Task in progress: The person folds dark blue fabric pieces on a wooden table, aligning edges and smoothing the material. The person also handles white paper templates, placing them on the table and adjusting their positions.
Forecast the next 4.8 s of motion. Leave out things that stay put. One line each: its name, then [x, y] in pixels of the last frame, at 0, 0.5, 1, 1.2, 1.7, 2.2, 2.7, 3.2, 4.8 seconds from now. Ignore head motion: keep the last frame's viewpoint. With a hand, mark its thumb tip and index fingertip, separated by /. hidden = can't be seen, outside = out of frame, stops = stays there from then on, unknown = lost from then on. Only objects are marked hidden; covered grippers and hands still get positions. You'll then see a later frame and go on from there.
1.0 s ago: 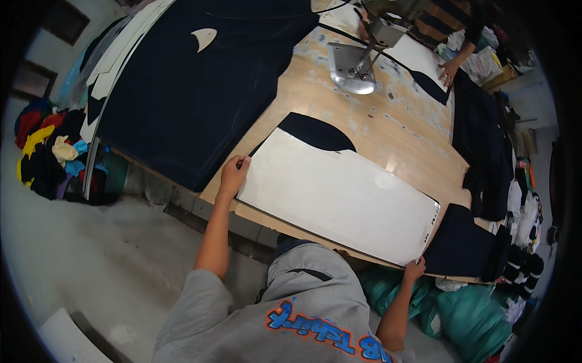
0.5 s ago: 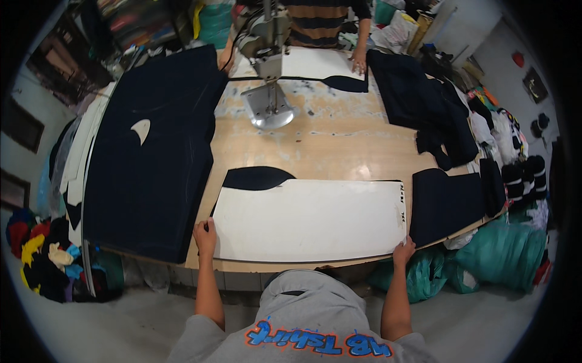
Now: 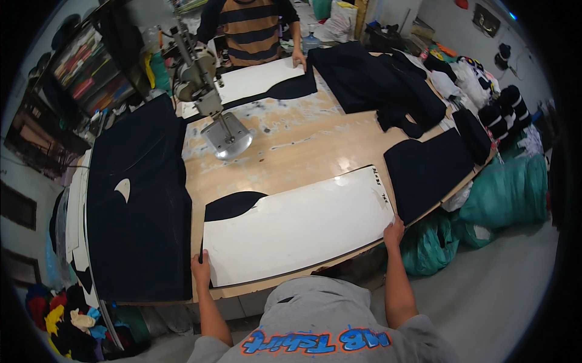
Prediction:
large white paper template marked XXL: [298, 227] [305, 226] [307, 224] [304, 226] [301, 231] [303, 231] [309, 233] [307, 231] [298, 229]
left hand: [205, 250]/[202, 255] [203, 248]/[198, 251] [206, 255]/[197, 251] [206, 260]/[196, 259] [210, 267]/[201, 265] [210, 269]/[201, 267] [224, 290]/[224, 293] [232, 281]/[233, 284] [249, 279]/[249, 281]
right hand: [391, 223]/[396, 214] [380, 222]/[389, 211] [378, 223]/[386, 211] [378, 224]/[385, 212] [385, 228]/[389, 214] [387, 230]/[391, 216] [381, 238]/[389, 239] [375, 238]/[379, 234] [387, 227]/[401, 218]

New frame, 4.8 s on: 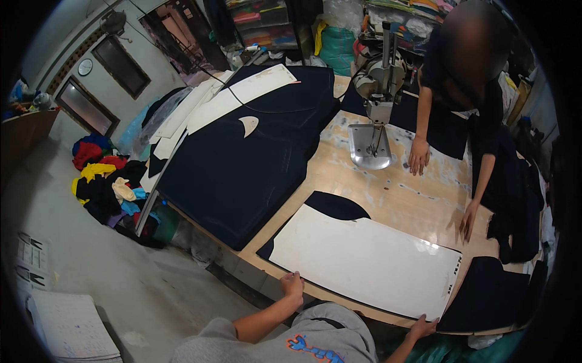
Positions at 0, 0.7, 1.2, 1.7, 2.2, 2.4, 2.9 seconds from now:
large white paper template marked XXL: [366, 263] [365, 266] [367, 270] [363, 265] [386, 270] stops
left hand: [297, 272]/[294, 273] [287, 275]/[287, 278] [285, 277]/[282, 280] [290, 276]/[288, 280] [349, 294]/[358, 280] [363, 304]/[380, 291] [370, 298]/[386, 288]
right hand: [424, 316]/[438, 317] [432, 313]/[441, 311] [436, 299]/[447, 300] [434, 298]/[444, 294] [421, 326]/[431, 324] [389, 358]/[397, 358] [320, 362]/outside

